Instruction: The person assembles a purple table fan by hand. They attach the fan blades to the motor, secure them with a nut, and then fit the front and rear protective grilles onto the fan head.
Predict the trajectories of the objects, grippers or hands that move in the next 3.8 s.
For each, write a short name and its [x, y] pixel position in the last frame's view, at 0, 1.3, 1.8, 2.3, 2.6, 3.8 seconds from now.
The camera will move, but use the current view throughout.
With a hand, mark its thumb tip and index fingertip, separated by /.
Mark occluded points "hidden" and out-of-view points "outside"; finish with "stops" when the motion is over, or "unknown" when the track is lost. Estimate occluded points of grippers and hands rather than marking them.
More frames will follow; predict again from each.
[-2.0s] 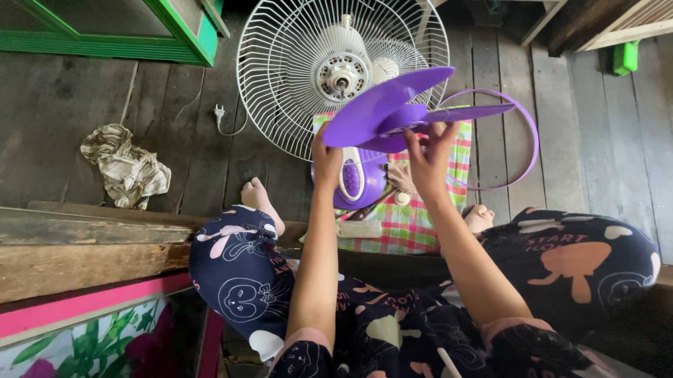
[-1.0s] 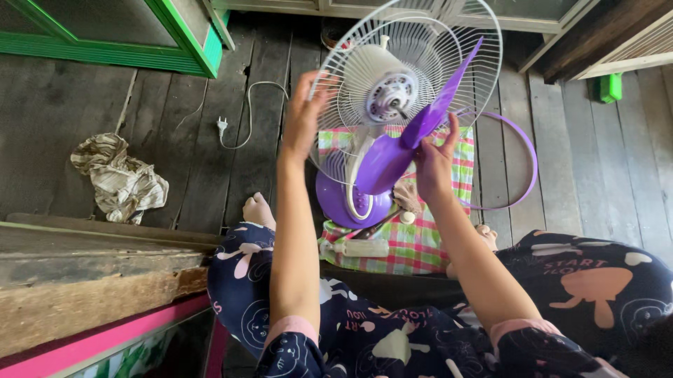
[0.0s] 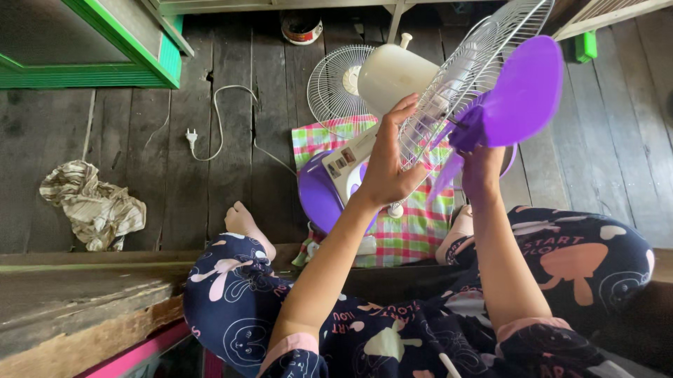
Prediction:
purple three-blade fan propeller: [475, 122] [478, 121] [476, 114] [484, 118] [478, 119] [331, 110]
purple and white table fan body with rear grille: [423, 103] [426, 103] [432, 105] [436, 108] [434, 99] [342, 87]
left hand: [419, 163]/[413, 108] [446, 175]/[440, 121] [463, 190]/[456, 129] [472, 190]/[468, 133] [438, 171]/[451, 119] [239, 115]/[238, 100]
right hand: [493, 121]/[484, 113] [504, 120]/[490, 110] [463, 137]/[465, 121] [486, 133]/[474, 126] [479, 130]/[480, 116] [421, 109]/[427, 79]

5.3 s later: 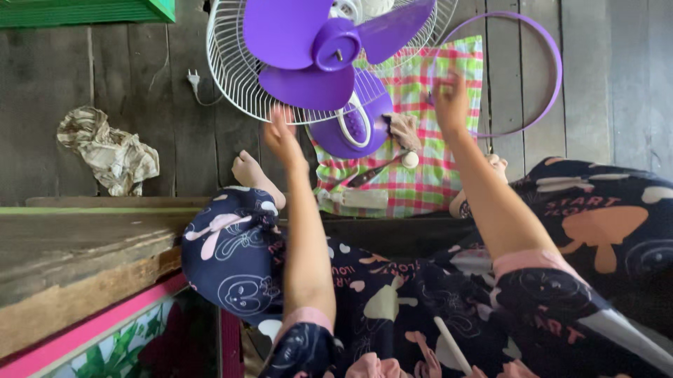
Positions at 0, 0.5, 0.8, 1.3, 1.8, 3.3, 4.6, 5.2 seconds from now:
purple three-blade fan propeller: [335, 46] [335, 46] [335, 46] [335, 46] [335, 46] [350, 55] stops
white plastic blade nut: [410, 160] [417, 171] [419, 164] [421, 164] [400, 118] [332, 75] [335, 75] [328, 74]
left hand: [276, 115]/[278, 108] [377, 157]/[379, 155] [375, 158]/[378, 156] [373, 146]/[376, 143] [346, 110]/[341, 111] [342, 64]/[350, 57] [343, 60]/[352, 63] [343, 62]/[350, 56]
right hand: [434, 87]/[444, 70] [417, 183]/[414, 167] [417, 183]/[408, 166] [419, 172]/[424, 162] [395, 126]/[405, 112] [351, 83]/[357, 64] [352, 80]/[372, 57] [353, 85]/[354, 70]

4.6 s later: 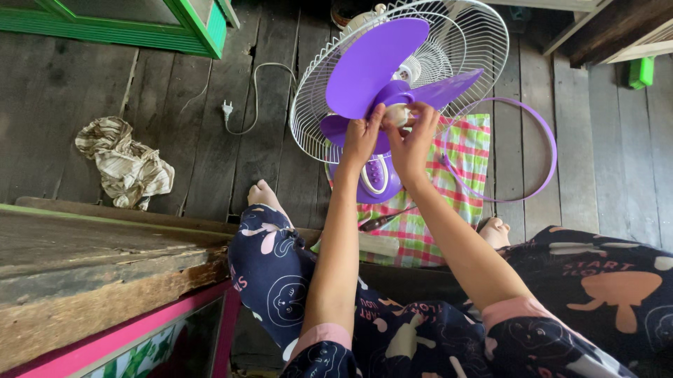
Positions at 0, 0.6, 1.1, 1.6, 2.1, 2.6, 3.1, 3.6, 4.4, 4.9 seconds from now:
left hand: [382, 105]/[387, 109] [382, 107]/[387, 103] [383, 110]/[386, 105] [384, 108]/[386, 106] [380, 109]/[387, 111] [379, 106]/[386, 106] [385, 112]/[384, 106] [379, 112]/[384, 108] [379, 107]/[382, 123] [380, 108]/[384, 104]
right hand: [388, 124]/[410, 106] [391, 128]/[395, 114] [395, 121]/[410, 108] [390, 127]/[401, 108] [398, 115]/[408, 107] [393, 123]/[391, 113] [397, 123]/[409, 108] [393, 116]/[409, 108] [393, 132]/[389, 130] [408, 124]/[405, 121]

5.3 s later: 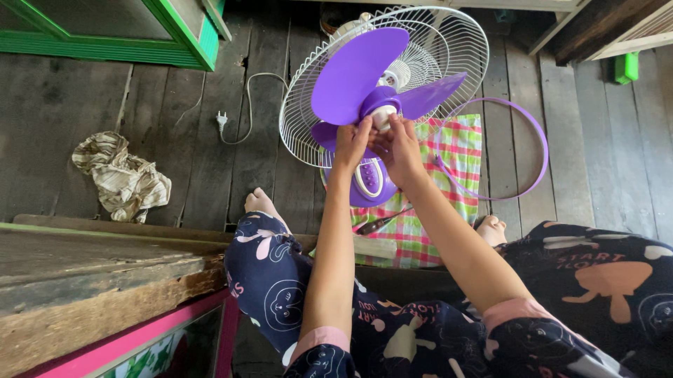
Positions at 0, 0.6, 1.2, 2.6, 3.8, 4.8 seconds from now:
right hand: [395, 117]/[392, 121] [376, 135]/[371, 121] [370, 156]/[364, 147] [371, 143]/[365, 137] [399, 121]/[394, 120] [395, 112]/[388, 117]

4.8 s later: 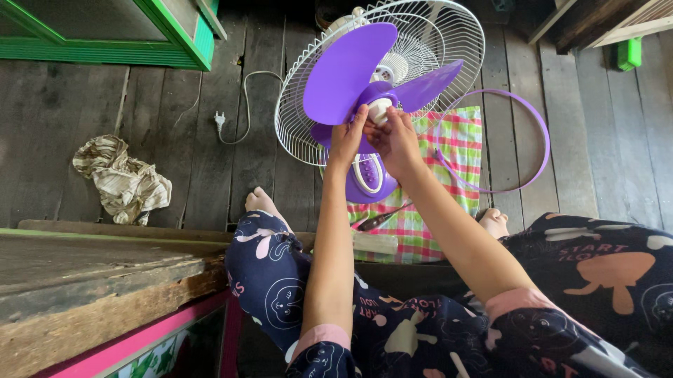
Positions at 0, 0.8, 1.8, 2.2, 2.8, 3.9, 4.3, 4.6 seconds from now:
right hand: [392, 108]/[386, 113] [387, 109]/[391, 113] [374, 113]/[394, 106] [392, 107]/[378, 113] [392, 109]/[377, 117] [382, 104]/[374, 124] [370, 117]/[392, 106] [371, 124]/[380, 111]

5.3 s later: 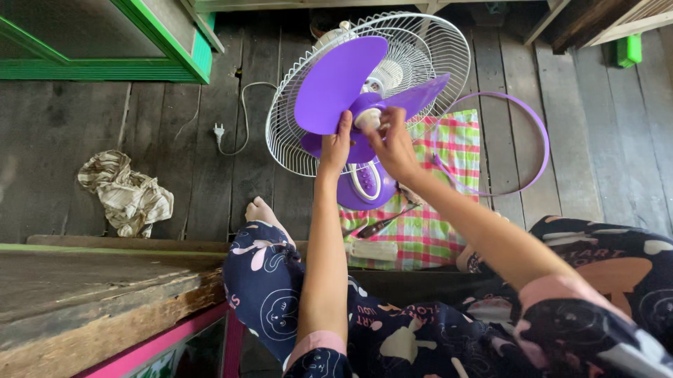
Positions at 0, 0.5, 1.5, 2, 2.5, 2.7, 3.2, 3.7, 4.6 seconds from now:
purple plastic grille ring: [491, 144] [491, 144] [491, 144] [491, 144] [491, 144] [491, 144] [491, 144] [491, 144] [513, 121]
left hand: [345, 113]/[350, 107] [345, 111]/[354, 115] [349, 110]/[354, 117] [348, 111]/[353, 114] [336, 119]/[342, 114] [337, 125]/[339, 120] [386, 160]/[389, 148] [399, 189]/[401, 183] [412, 190]/[414, 186]
right hand: [366, 125]/[380, 113] [375, 108]/[382, 116] [360, 126]/[374, 120] [363, 131]/[369, 118] [372, 144]/[367, 110] [376, 148]/[370, 110] [417, 143]/[421, 130] [451, 195]/[450, 183] [496, 140]/[494, 128]

